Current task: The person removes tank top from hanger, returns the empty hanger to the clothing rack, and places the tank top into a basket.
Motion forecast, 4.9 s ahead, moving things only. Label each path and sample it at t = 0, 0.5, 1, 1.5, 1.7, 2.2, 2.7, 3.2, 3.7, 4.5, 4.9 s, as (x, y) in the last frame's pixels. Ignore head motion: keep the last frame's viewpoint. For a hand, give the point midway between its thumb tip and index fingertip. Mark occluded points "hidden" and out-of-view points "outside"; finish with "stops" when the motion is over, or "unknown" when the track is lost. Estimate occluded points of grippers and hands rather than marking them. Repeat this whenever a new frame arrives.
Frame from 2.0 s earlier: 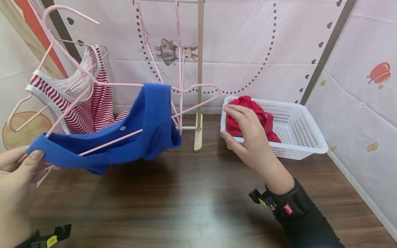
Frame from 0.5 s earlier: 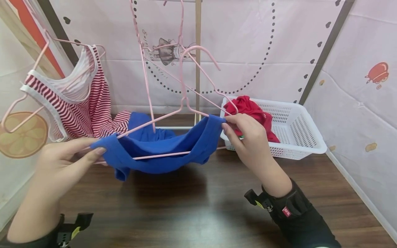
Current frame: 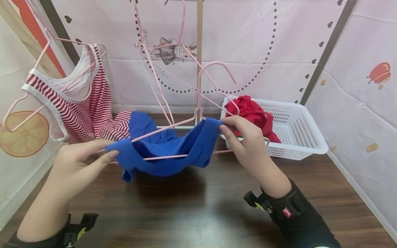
blue tank top: (165, 149) (168, 147) (172, 148) (172, 146) (172, 147) (171, 156) (171, 159) stops
pink hanger: (197, 127) (207, 124) (215, 120) (214, 116) (213, 116) (202, 122) (199, 126) (200, 130) (189, 127) (166, 122) (157, 120)
left hand: (110, 150) (107, 141) (102, 135) (107, 134) (116, 134) (118, 131) (123, 144) (104, 148) (90, 148) (74, 152) (65, 154)
right hand: (213, 126) (222, 123) (229, 121) (229, 120) (224, 121) (217, 124) (213, 124) (209, 131) (213, 133) (218, 132) (221, 132)

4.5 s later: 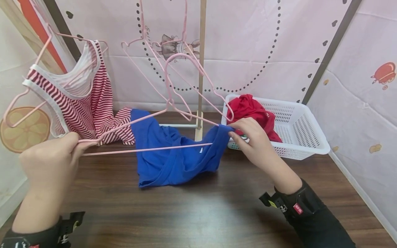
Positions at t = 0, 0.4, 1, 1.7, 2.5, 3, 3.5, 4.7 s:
pink hanger: (167, 120) (158, 118) (145, 117) (128, 114) (103, 95) (66, 73) hidden (79, 52)
left hand: (74, 149) (66, 150) (53, 150) (44, 153) (40, 149) (31, 148) unknown
right hand: (220, 131) (222, 131) (225, 130) (220, 136) (211, 144) (211, 145) (210, 145) (193, 140)

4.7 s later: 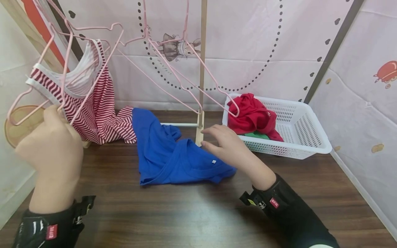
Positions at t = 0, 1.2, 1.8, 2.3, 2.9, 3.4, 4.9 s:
blue tank top: (175, 156) (175, 156) (175, 156) (175, 156) (174, 156) (174, 157) (185, 146)
pink hanger: (81, 52) (105, 58) (105, 61) stops
left hand: (51, 112) (77, 94) (80, 98) (92, 107) (117, 129) (134, 139) (146, 146)
right hand: (194, 139) (189, 137) (190, 135) (188, 138) (183, 153) (181, 170) (203, 138)

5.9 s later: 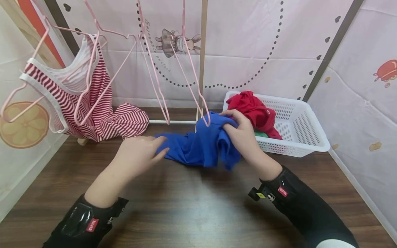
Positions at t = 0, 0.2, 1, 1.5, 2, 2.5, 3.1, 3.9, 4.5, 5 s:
blue tank top: (202, 143) (199, 146) (190, 151) (187, 154) (193, 158) (201, 152) (229, 132) (275, 103) (307, 71) (286, 92)
left hand: (159, 144) (160, 144) (163, 147) (161, 151) (163, 151) (168, 148) (182, 143) (201, 140) (205, 139) (206, 140)
right hand: (214, 118) (204, 123) (182, 145) (183, 158) (193, 165) (203, 158) (227, 131) (275, 87) (310, 52) (289, 79)

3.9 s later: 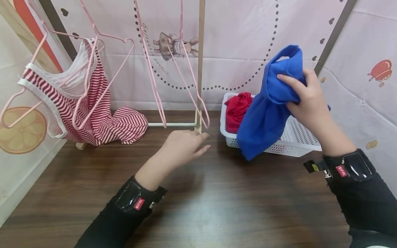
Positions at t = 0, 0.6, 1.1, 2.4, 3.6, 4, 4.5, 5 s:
blue tank top: (273, 103) (303, 72) (283, 93) (271, 122) (278, 120) stops
left hand: (200, 142) (204, 140) (205, 141) (198, 141) (130, 112) (107, 104) (81, 101) (36, 89)
right hand: (273, 88) (306, 54) (286, 80) (259, 114) (229, 118) (224, 119) (223, 119) (222, 121)

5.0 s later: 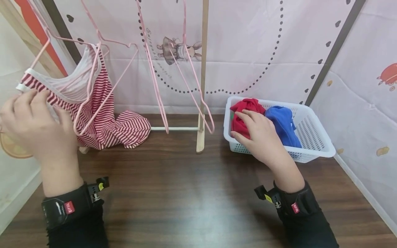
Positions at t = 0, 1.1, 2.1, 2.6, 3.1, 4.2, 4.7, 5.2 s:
red and white striped tank top: (84, 109) (87, 110) (82, 105) (80, 111) hidden (99, 131) (112, 133) (125, 138)
pink hanger: (54, 61) (60, 61) (40, 49) (40, 50) hidden (80, 88) (103, 99) (122, 107)
left hand: (40, 94) (23, 108) (7, 104) outside unknown

